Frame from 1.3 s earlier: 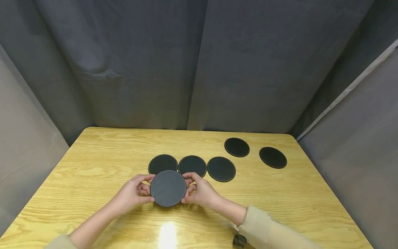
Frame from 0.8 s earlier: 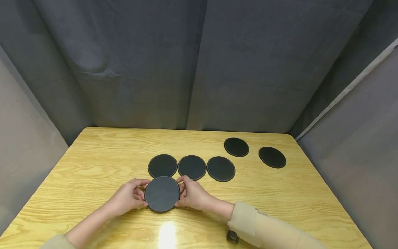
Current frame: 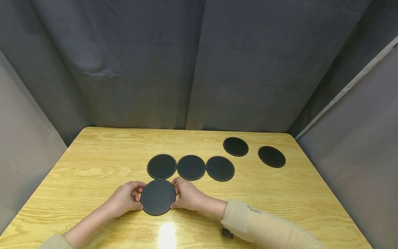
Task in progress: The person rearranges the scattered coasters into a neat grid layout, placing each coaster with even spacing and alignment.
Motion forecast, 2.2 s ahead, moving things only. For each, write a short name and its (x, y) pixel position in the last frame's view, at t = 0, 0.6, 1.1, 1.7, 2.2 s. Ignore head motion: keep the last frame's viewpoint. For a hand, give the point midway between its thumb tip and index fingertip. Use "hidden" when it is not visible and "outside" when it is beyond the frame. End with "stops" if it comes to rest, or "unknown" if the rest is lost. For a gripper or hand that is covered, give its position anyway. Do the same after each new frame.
left hand: (152, 195) (152, 195) (153, 191) (169, 169) (187, 152)
right hand: (178, 193) (177, 194) (179, 191) (198, 169) (221, 151)

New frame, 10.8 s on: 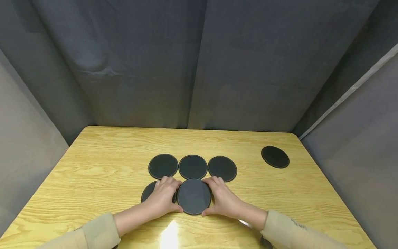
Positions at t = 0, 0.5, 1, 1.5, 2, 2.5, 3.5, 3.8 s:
left hand: (190, 196) (190, 196) (190, 197) (190, 198) (192, 188) (205, 173) (242, 158) (249, 154)
right hand: (207, 195) (207, 196) (207, 197) (208, 196) (213, 190) (226, 174) (263, 148) (271, 144)

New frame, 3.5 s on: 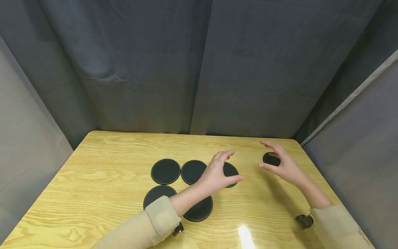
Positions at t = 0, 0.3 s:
left hand: (244, 163) (251, 158)
right hand: (264, 153) (273, 149)

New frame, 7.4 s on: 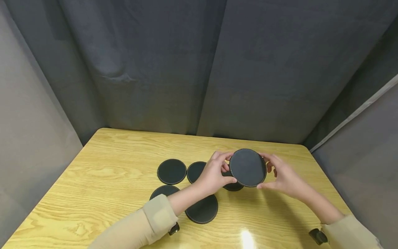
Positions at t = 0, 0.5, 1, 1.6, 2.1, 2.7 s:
round black coaster: (248, 167) (242, 186) (239, 199) (236, 207) stops
left hand: (240, 166) (234, 183) (231, 196) (229, 203) stops
right hand: (262, 169) (256, 188) (253, 200) (249, 208) stops

